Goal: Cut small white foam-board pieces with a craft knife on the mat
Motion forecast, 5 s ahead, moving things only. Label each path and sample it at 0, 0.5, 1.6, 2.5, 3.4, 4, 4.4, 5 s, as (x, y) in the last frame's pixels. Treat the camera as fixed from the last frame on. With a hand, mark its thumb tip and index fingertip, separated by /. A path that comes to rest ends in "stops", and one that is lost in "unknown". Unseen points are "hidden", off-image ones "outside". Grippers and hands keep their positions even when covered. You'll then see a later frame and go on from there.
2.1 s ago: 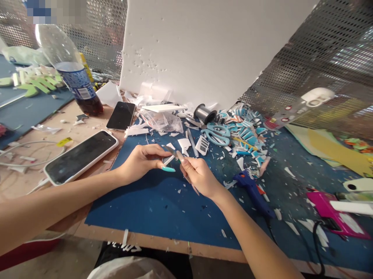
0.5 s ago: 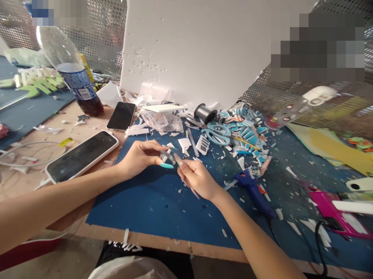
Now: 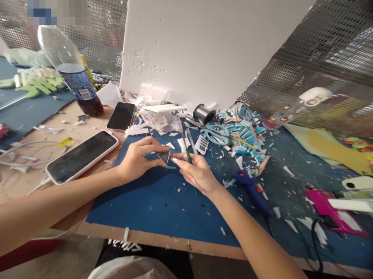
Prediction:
green craft knife: (189, 157) (193, 155) (177, 154) (175, 157) (180, 152) (186, 153) (180, 154) (178, 156)
right hand: (175, 160)/(168, 158) (179, 154)/(175, 158) (180, 156)/(182, 166) (178, 158)/(178, 167) (180, 154)/(177, 159) (180, 156)/(175, 157) (183, 154)/(183, 165) (181, 155)/(180, 165)

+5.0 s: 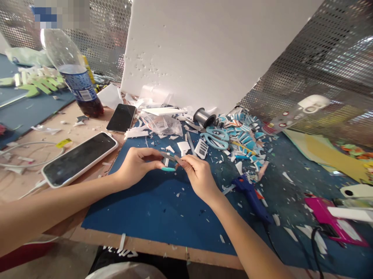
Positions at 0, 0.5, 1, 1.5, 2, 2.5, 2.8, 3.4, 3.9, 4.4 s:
green craft knife: (178, 160) (178, 159) (178, 158) (188, 156) (187, 160) (186, 157) stops
left hand: (168, 164)/(165, 160) (166, 162)/(163, 159) (165, 161)/(163, 159) (168, 170)/(167, 161) (167, 167)/(174, 155) (170, 171)/(173, 151) (166, 163)/(173, 151) (163, 160)/(174, 153) (163, 161)/(170, 156) (164, 163)/(170, 158)
right hand: (180, 159)/(179, 169) (181, 158)/(179, 170) (181, 158)/(179, 170) (188, 152)/(182, 165) (178, 162)/(175, 164) (176, 162)/(173, 161) (178, 161)/(173, 162) (179, 162)/(175, 163) stops

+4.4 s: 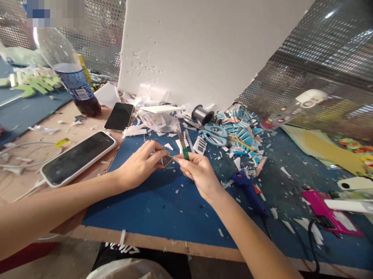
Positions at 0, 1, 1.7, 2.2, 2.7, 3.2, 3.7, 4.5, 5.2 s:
small triangular foam-board piece: (167, 160) (167, 159) (166, 151) (164, 153) (167, 162) (166, 168) stops
green craft knife: (185, 153) (184, 154) (188, 152) (186, 151) (207, 143) hidden hidden (211, 148) (211, 148)
gray-blue pen: (189, 141) (189, 141) (189, 141) (189, 141) (189, 141) hidden hidden (179, 175) (209, 155)
left hand: (163, 160)/(169, 155) (162, 159)/(169, 151) (163, 159)/(170, 139) (162, 157)/(167, 144) (165, 166)/(173, 156) (164, 170)/(173, 155) (159, 158)/(166, 151) (168, 185)/(170, 160) (172, 176)/(164, 160)
right hand: (177, 158)/(175, 161) (176, 159)/(174, 162) (178, 157)/(171, 156) (179, 154)/(173, 154) (204, 146)/(213, 140) (196, 148)/(191, 135) (204, 143)/(197, 123) (191, 166)/(179, 172) (220, 145)/(198, 160)

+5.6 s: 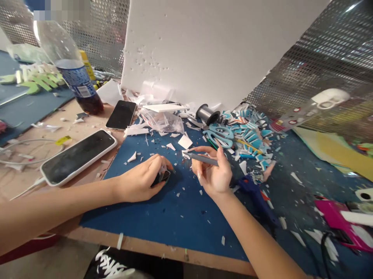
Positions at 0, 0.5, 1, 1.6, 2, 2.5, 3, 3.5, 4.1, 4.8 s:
gray-blue pen: (202, 159) (199, 163) (190, 169) (190, 172) (190, 171) (189, 172) (188, 171) (189, 169) (189, 170) (197, 163)
left hand: (163, 179)/(166, 174) (160, 175)/(161, 167) (160, 188)/(152, 186) (153, 189)/(152, 187) (149, 187)/(151, 187) (149, 187)/(150, 187) (149, 186)/(150, 186) (150, 186)/(149, 187) (150, 185)/(149, 186) (161, 184)/(159, 171)
right hand: (218, 144)/(198, 155) (193, 150)/(188, 162) (176, 159)/(187, 174) (174, 163)/(187, 179) (174, 163)/(187, 180) (172, 165)/(186, 180) (171, 165)/(185, 180) (176, 161)/(187, 177) (175, 163)/(187, 179) (189, 154)/(198, 168)

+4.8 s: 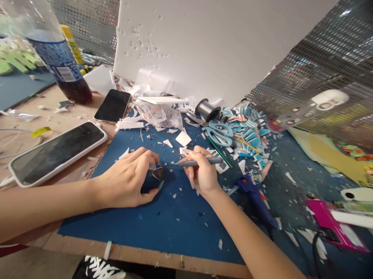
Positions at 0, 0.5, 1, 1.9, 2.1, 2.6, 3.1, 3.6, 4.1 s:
small triangular foam-board piece: (158, 173) (167, 172) (165, 170) (161, 170) stops
gray-blue pen: (197, 162) (197, 162) (197, 162) (184, 170) (185, 167) (186, 168) (184, 167) (185, 167) (188, 164)
left hand: (156, 184)/(155, 170) (153, 183)/(155, 173) (155, 180)/(156, 164) (151, 194)/(144, 196) stops
right hand: (188, 151)/(197, 167) (189, 150)/(199, 167) (189, 150)/(196, 167) (167, 163)/(177, 176) (170, 160)/(181, 174) (172, 160)/(182, 174) (168, 161)/(179, 174) (171, 158)/(181, 174) (175, 152)/(185, 171)

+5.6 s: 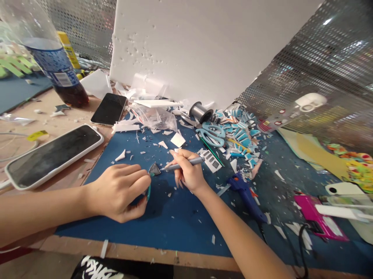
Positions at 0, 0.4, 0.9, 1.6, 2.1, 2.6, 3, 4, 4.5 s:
small triangular foam-board piece: (154, 169) (154, 170) (153, 172) (154, 175) (151, 175) (148, 169) (147, 168) (143, 164) (145, 159)
gray-blue pen: (184, 164) (180, 166) (176, 163) (182, 163) (178, 164) (180, 177) (182, 183) (190, 170) (213, 151)
left hand: (145, 193)/(142, 194) (144, 191)/(142, 193) (144, 188)/(140, 190) (143, 190)/(140, 191) (143, 191)/(140, 191) (144, 184)/(145, 176) (142, 192)/(152, 183) (149, 172)/(145, 148) (148, 160)/(147, 147)
right hand: (170, 153)/(178, 169) (170, 154)/(178, 170) (167, 152)/(174, 169) (171, 152)/(173, 167) (169, 152)/(174, 168) (192, 160)/(182, 175) (175, 176)/(182, 182) (194, 158)/(185, 170) (227, 140)/(211, 150)

